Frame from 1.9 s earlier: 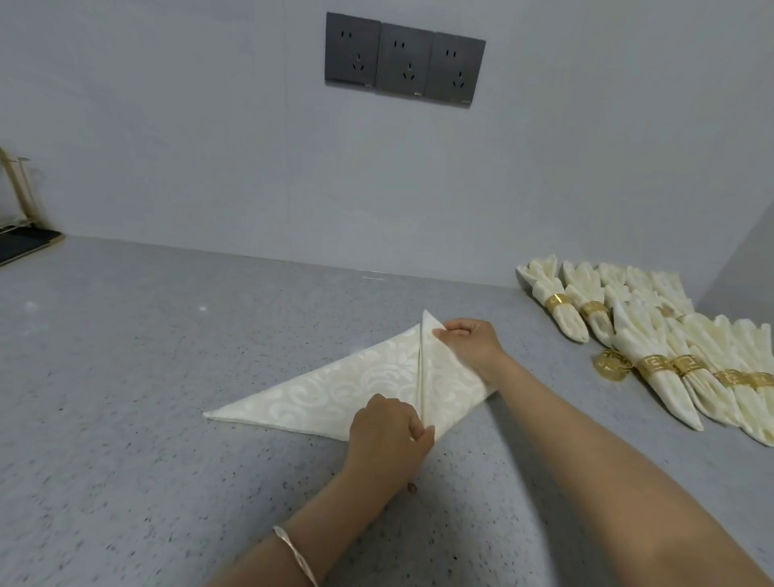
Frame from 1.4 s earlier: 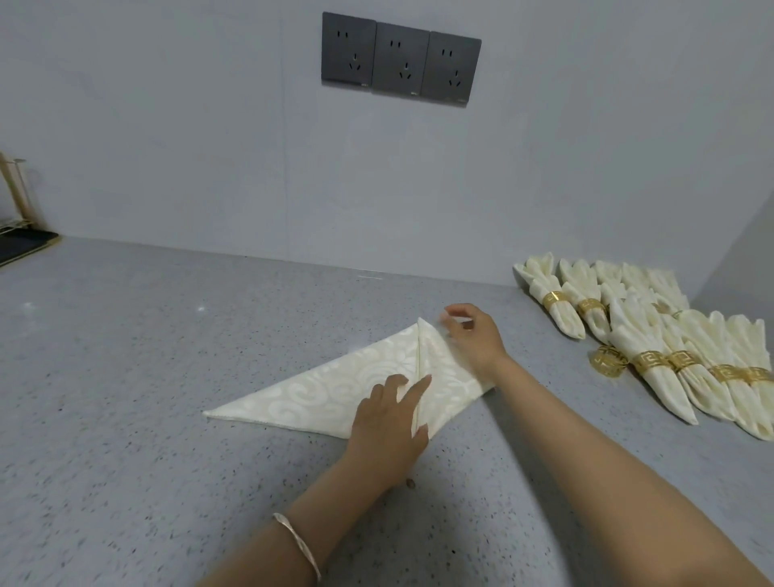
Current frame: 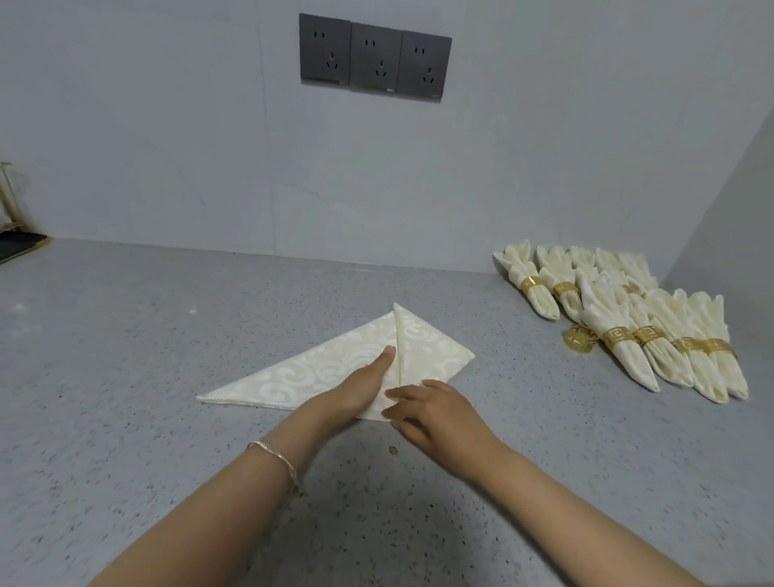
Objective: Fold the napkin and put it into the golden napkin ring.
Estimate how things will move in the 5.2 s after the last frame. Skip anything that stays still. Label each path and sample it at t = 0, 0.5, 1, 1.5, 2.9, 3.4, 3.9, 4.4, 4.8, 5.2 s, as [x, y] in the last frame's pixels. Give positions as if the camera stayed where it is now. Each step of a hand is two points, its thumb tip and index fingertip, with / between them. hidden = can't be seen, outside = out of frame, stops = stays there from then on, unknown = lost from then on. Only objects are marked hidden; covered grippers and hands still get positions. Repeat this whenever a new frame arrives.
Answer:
cream patterned cloth napkin: [360, 366] [397, 395] [403, 382] [423, 363] [409, 383] [413, 380] [410, 375] stops
left hand: [400, 347]/[412, 360] [331, 388]/[361, 381] [350, 397]/[360, 390] [373, 367]/[359, 377] [389, 385]/[383, 352] [392, 394]/[403, 359] [394, 391]/[408, 360] [408, 402]/[410, 366] [397, 390]/[404, 364] [395, 341]/[388, 323]
right hand: [392, 418]/[382, 413] [471, 426]/[463, 417] [456, 422]/[460, 421] [460, 347]/[462, 333] [429, 353]/[417, 336] [426, 364]/[422, 340] [431, 408]/[419, 373] [457, 372]/[455, 382] [441, 369]/[450, 376] [439, 369]/[450, 376]

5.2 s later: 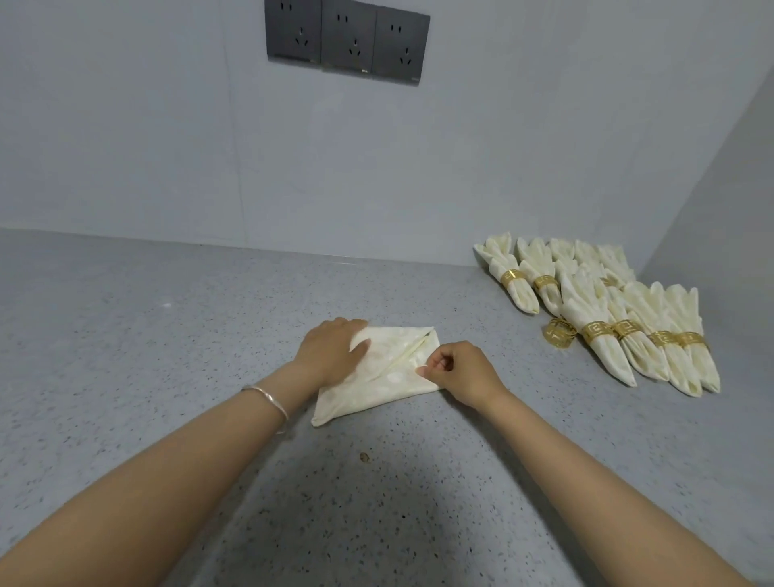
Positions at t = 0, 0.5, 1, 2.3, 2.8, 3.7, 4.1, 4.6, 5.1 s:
cream patterned cloth napkin: [385, 369] [418, 407] [417, 408] [416, 401] [417, 387] [407, 382] [437, 374] [417, 409] [418, 414]
left hand: [370, 339]/[364, 320] [389, 401]/[365, 344] [402, 388]/[409, 354] [385, 455]/[396, 416] [399, 372]/[388, 385] [401, 375]/[412, 369] [413, 364]/[410, 307] [406, 453]/[417, 379] [407, 452]/[422, 390]
right hand: [416, 368]/[428, 375] [418, 361]/[432, 345] [424, 361]/[427, 359] [450, 456]/[465, 448] [449, 418]/[436, 384] [438, 403]/[415, 363] [449, 378]/[439, 385] [421, 420]/[414, 418] [434, 440]/[431, 412]

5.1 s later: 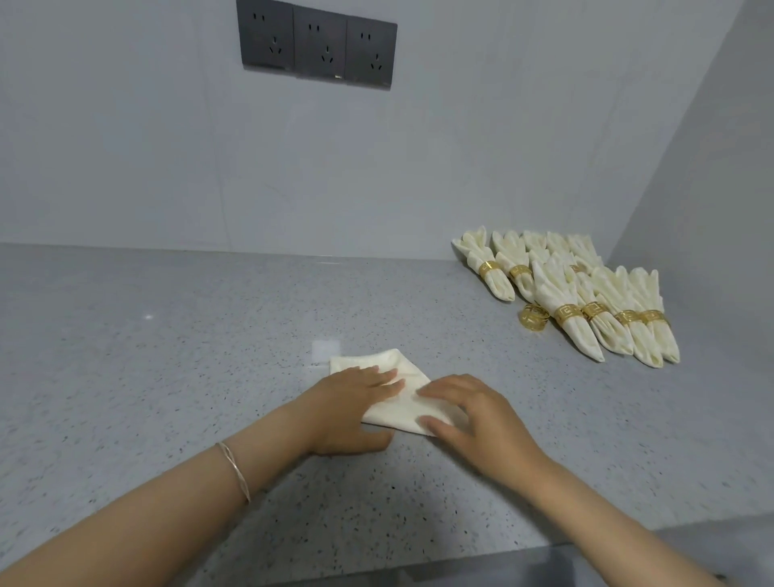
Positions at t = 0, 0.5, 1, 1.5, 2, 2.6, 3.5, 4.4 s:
cream patterned cloth napkin: [403, 396] [405, 379] [409, 380] [434, 369] [445, 326] [437, 311] [414, 342] [433, 347]
golden napkin ring: [533, 317] [533, 317] [533, 317] [533, 317] [533, 317] [541, 311] [436, 334] [433, 348]
left hand: [394, 432]/[405, 375] [387, 369]/[362, 373] [389, 360]/[391, 328] [442, 379]/[447, 360] [458, 324]/[456, 312] [449, 308]/[449, 302] [441, 361]/[441, 308] [420, 340]/[425, 296]
right hand: [418, 417]/[414, 393] [439, 397]/[432, 393] [434, 394]/[446, 383] [456, 363]/[470, 376] [521, 328]/[548, 318] [524, 301]/[547, 295] [469, 319]/[465, 319] [457, 402]/[464, 413]

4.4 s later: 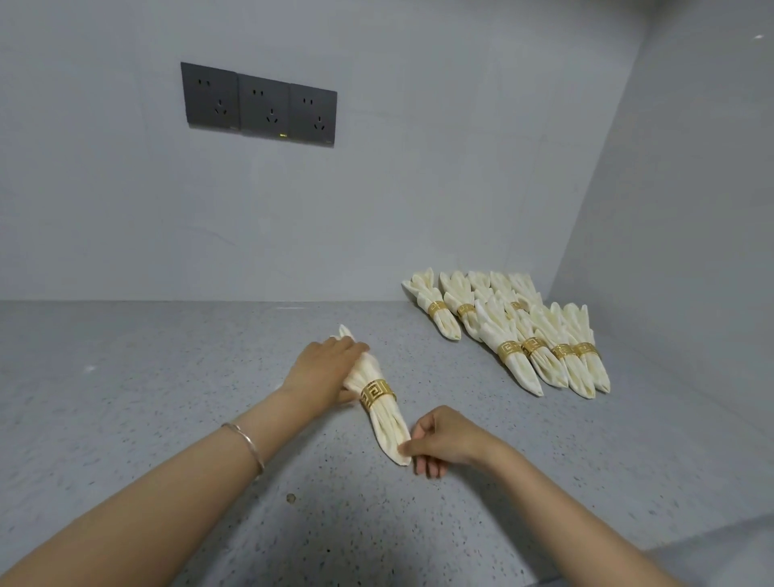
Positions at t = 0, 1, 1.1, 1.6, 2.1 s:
cream patterned cloth napkin: [376, 393] [429, 368] [441, 365] [476, 347] [477, 339]
golden napkin ring: [376, 393] [431, 375] [442, 372] [479, 354] [485, 352]
left hand: [363, 386]/[367, 341] [413, 354]/[416, 361] [419, 354]/[424, 359] [456, 345]/[455, 347] [464, 343]/[466, 349]
right hand: [400, 449]/[407, 459] [440, 353]/[440, 357] [454, 353]/[454, 358] [481, 357]/[490, 342] [490, 367]/[490, 349]

